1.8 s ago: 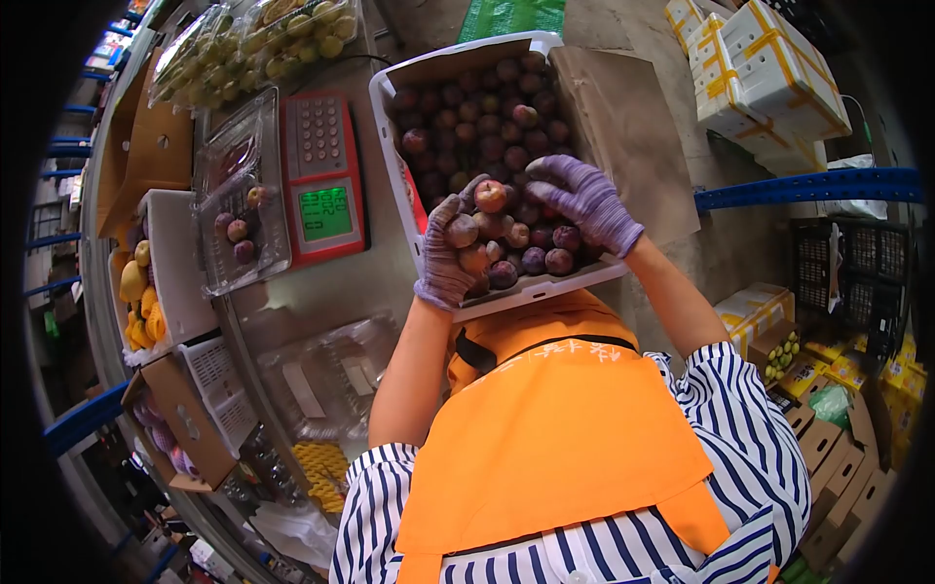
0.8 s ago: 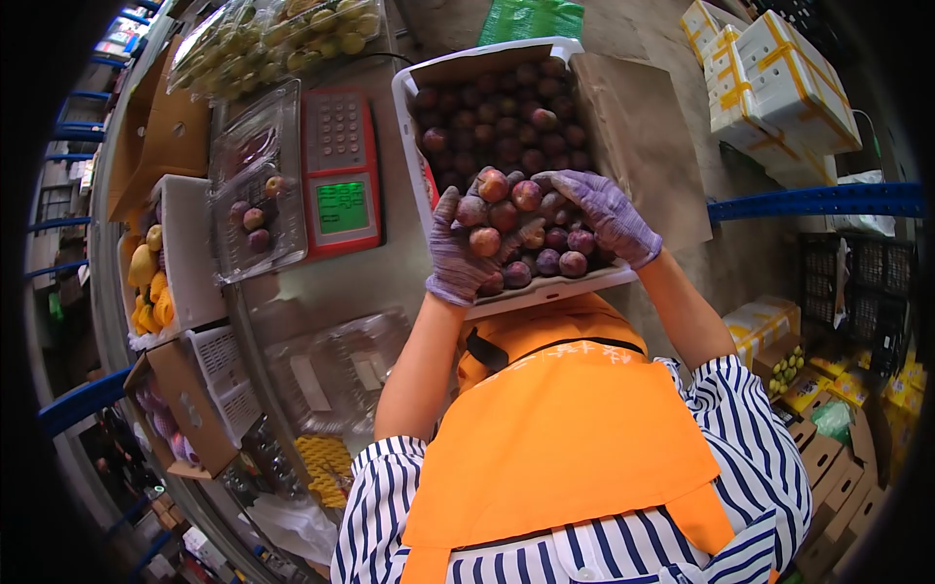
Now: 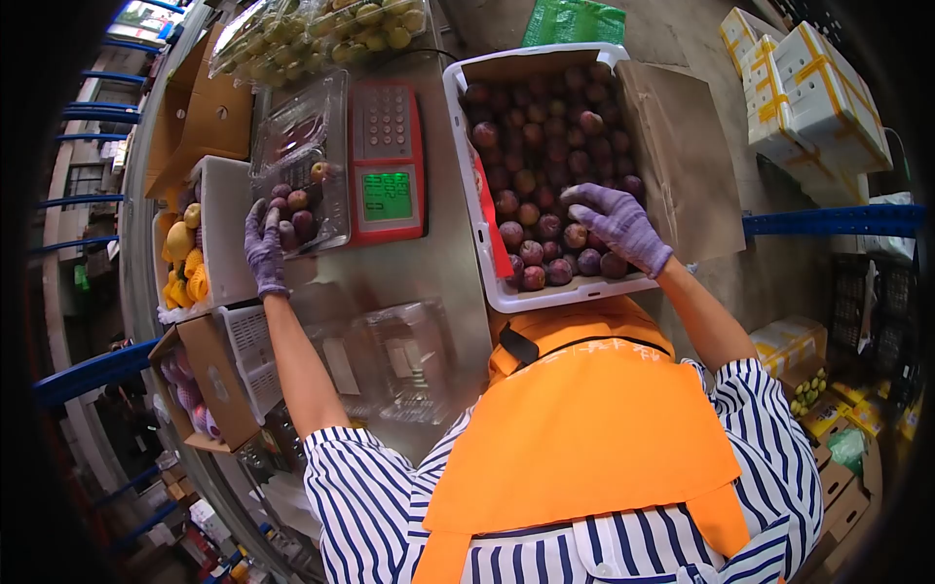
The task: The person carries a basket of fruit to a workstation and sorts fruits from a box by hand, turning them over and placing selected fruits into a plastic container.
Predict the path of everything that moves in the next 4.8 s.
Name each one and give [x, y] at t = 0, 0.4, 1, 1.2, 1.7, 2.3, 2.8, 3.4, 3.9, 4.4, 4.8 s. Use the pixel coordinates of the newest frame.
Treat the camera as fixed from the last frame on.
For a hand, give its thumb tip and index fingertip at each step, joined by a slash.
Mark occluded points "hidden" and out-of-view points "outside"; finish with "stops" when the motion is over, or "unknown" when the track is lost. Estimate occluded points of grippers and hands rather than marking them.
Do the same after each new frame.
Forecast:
handful of purple plums: hidden hidden [489, 217] [461, 217] [484, 226] [497, 243] [461, 234] [485, 247] [376, 227] [297, 211] [297, 211]
red-purple plum: hidden hidden hidden hidden hidden hidden hidden [541, 210] [386, 197] hidden hidden
left hand: [273, 209]/[263, 200] [383, 184]/[376, 161] [501, 239]/[487, 199] [485, 232]/[464, 197] [488, 215]/[496, 205] [524, 242]/[518, 204] [426, 199]/[463, 202] [452, 206]/[497, 206] [338, 214]/[371, 198] [365, 175]/[352, 155] [539, 254]/[529, 214]
right hand: [575, 211]/[566, 199] [509, 241]/[516, 219] [515, 284]/[512, 250] [518, 249]/[517, 244] [532, 242]/[527, 233] [528, 224]/[520, 247] [525, 280]/[520, 258] [561, 221]/[542, 187] [576, 211]/[561, 188] [552, 280]/[563, 256] [547, 221]/[541, 232]

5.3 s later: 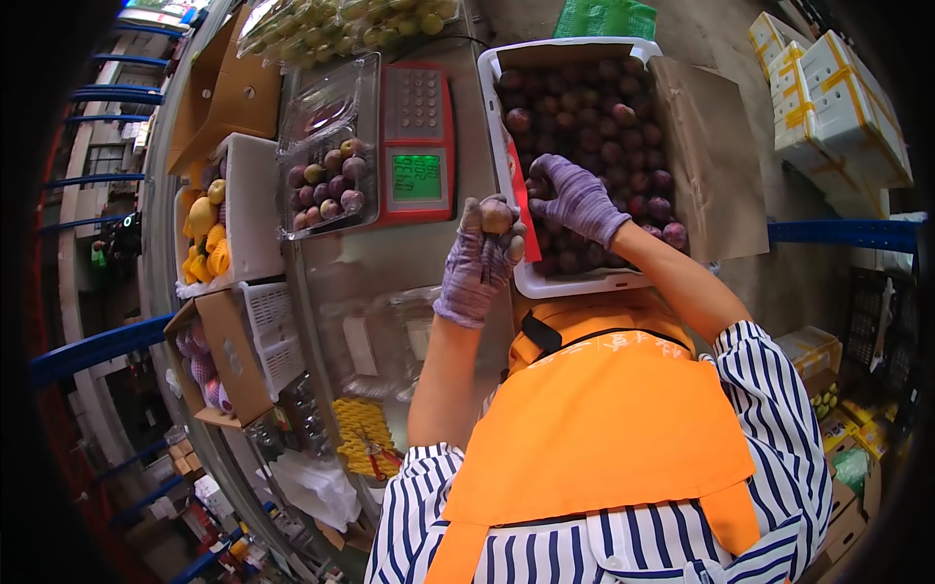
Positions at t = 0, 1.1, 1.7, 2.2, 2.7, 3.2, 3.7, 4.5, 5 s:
handful of purple plums: [497, 218] [557, 236] [545, 236] [547, 242] [337, 193] hidden hidden hidden hidden
yellowish plum: hidden [558, 200] [539, 215] [538, 232] [337, 211] hidden hidden hidden hidden
purple plum: hidden hidden [534, 167] [578, 175] [342, 167] hidden hidden hidden hidden
left hand: [462, 204]/[501, 199] [538, 203]/[572, 203] [517, 197]/[566, 212] [532, 203]/[564, 213] [315, 209]/[330, 177] [474, 153]/[472, 122] [618, 220]/[624, 191] [620, 194]/[618, 180] [621, 169]/[606, 160]
right hand: [535, 203]/[536, 174] [577, 206]/[558, 185] [536, 177]/[530, 151] [592, 192]/[578, 175] [665, 185]/[667, 158] [674, 211]/[678, 192] [670, 210]/[673, 195] [673, 205]/[671, 204] [667, 228]/[674, 212]

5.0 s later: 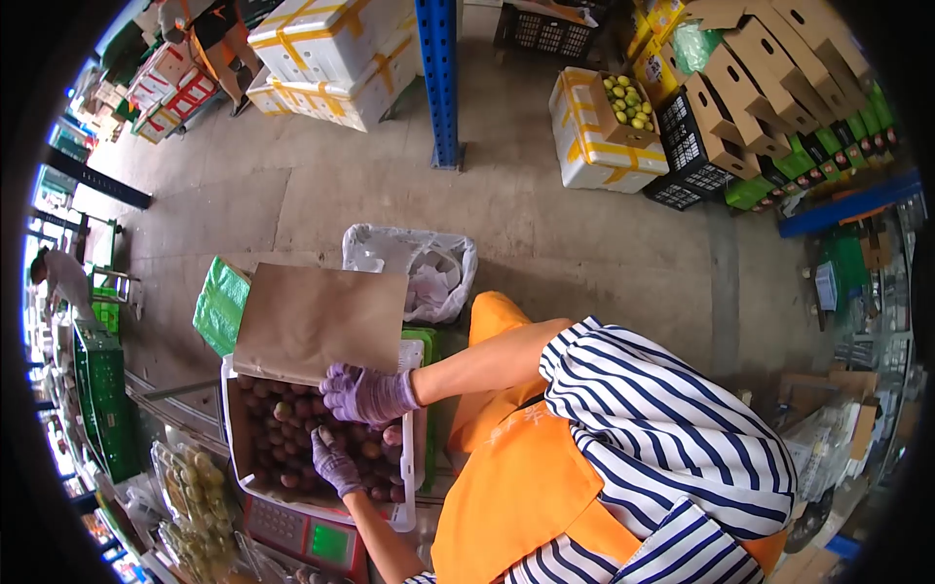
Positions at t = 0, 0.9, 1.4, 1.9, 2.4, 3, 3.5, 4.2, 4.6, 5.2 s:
handful of purple plums: hidden [315, 470] [336, 468] [356, 473] [359, 470] [357, 467] [334, 506] [358, 486] [371, 456] [358, 474]
left hand: [323, 429]/[319, 426] [325, 476]/[303, 453] [335, 474]/[325, 452] [335, 465]/[348, 450] [325, 468]/[342, 439] [356, 469]/[344, 445] [331, 503]/[327, 494] [359, 479]/[348, 470] [386, 447]/[379, 442] [329, 470]/[343, 455]
right hand: [361, 424]/[349, 413] [360, 417]/[350, 411] [333, 446]/[322, 436] [380, 442]/[373, 427] [389, 437]/[387, 418] [362, 457]/[338, 440] [350, 469]/[330, 470] [395, 432]/[374, 411] [368, 435]/[353, 425] [366, 452]/[356, 427]

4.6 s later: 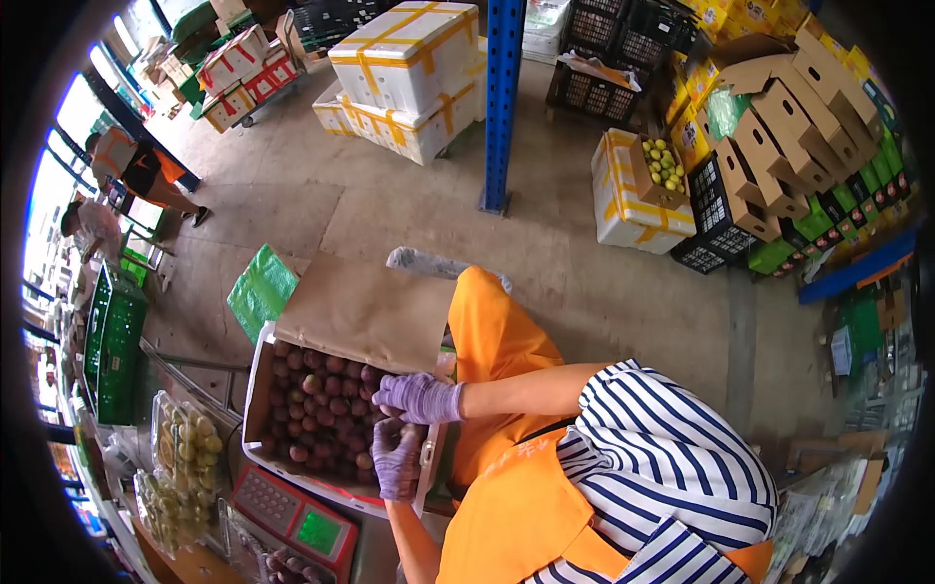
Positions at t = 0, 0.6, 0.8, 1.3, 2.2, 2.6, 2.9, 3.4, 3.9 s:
handful of purple plums: [394, 435] [378, 450] [377, 448] [374, 455] [392, 449] stops
left hand: [412, 429]/[405, 424] [350, 439]/[367, 429] [350, 439]/[367, 430] [343, 446]/[360, 439] [375, 433]/[388, 427] [373, 433]/[378, 422] [377, 433]/[381, 424] [371, 430]/[383, 421] [368, 437]/[374, 421]
right hand: [395, 416]/[382, 404] [389, 432]/[383, 409] [406, 435]/[406, 419] [419, 456]/[406, 440] [392, 444]/[370, 422] [387, 444]/[368, 418] [388, 440]/[367, 415] [387, 442]/[370, 417] [379, 431]/[367, 410]

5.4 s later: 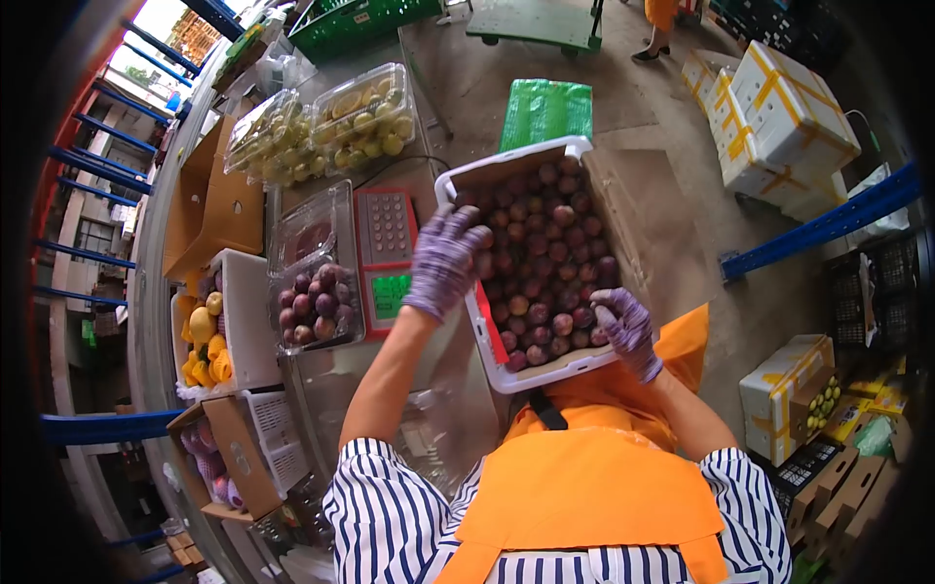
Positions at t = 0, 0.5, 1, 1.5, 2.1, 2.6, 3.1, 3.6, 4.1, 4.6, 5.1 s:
handful of purple plums: [476, 248] [508, 244] [479, 306] [297, 304] hidden hidden hidden hidden hidden hidden hidden
green leaf sprig: hidden hidden hidden hidden hidden hidden [545, 274] [561, 276] [559, 281] [616, 268] hidden
reddish plum: hidden hidden hidden hidden hidden [584, 278] [602, 303] [588, 290] hidden hidden hidden
left hand: [484, 258]/[486, 230] [520, 227]/[519, 233] [464, 270]/[498, 256] [286, 290]/[270, 285] [505, 252]/[506, 228] [512, 252]/[503, 223] [537, 292]/[527, 270] [546, 253]/[555, 285] [567, 308]/[571, 283] [586, 279]/[578, 273] [535, 277]/[529, 261]
right hand: [599, 310]/[596, 300] [589, 260]/[588, 240] [514, 251]/[503, 221] [585, 261]/[579, 247] [540, 262]/[535, 252] [589, 261]/[577, 270] [597, 288]/[589, 287] [577, 302]/[584, 279] [573, 291]/[572, 281] [630, 277]/[635, 268] [720, 245]/[730, 234]

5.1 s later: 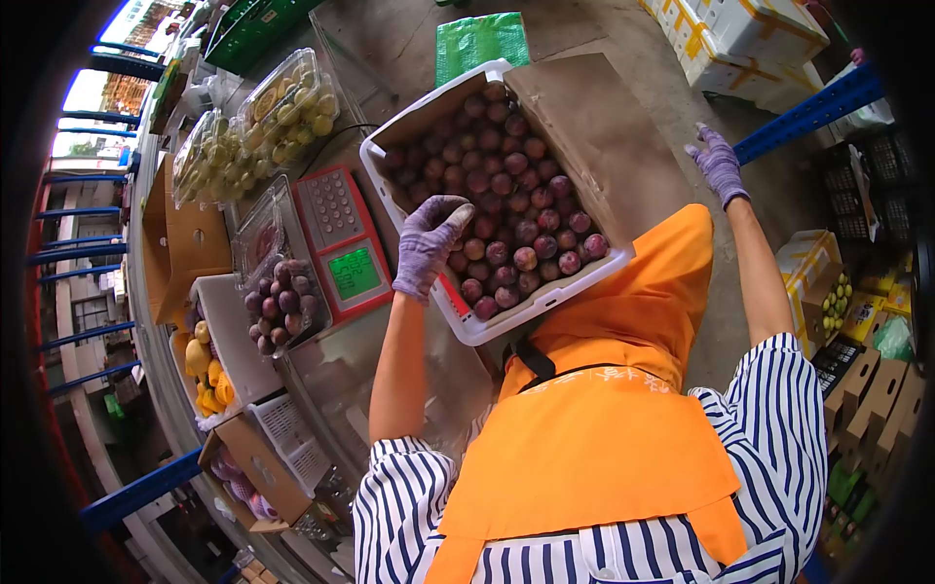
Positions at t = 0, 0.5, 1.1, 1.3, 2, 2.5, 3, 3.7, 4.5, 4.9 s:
reddish plum: hidden [606, 180] [548, 221] [544, 221] [541, 231] [546, 245] [539, 223] hidden hidden hidden
handful of reddish plums: hidden [488, 241] [488, 256] [487, 259] [486, 265] [500, 268] [485, 262] [264, 311] [260, 318] [260, 318]
left hand: [472, 217]/[465, 202] [500, 248]/[488, 223] [477, 236]/[501, 236] [472, 236]/[502, 238] [469, 239]/[502, 239] [488, 243]/[507, 240] [464, 242]/[488, 240] [271, 302]/[254, 302] [205, 314]/[214, 304] [468, 273]/[465, 254]
right hand: [689, 142]/[698, 129] [613, 181]/[595, 160] [564, 195]/[536, 221] [562, 198]/[541, 221] [558, 208]/[539, 229] [523, 252]/[521, 239] [541, 209]/[529, 198] [581, 215]/[570, 204] [569, 233]/[557, 228] [564, 238]/[552, 233]

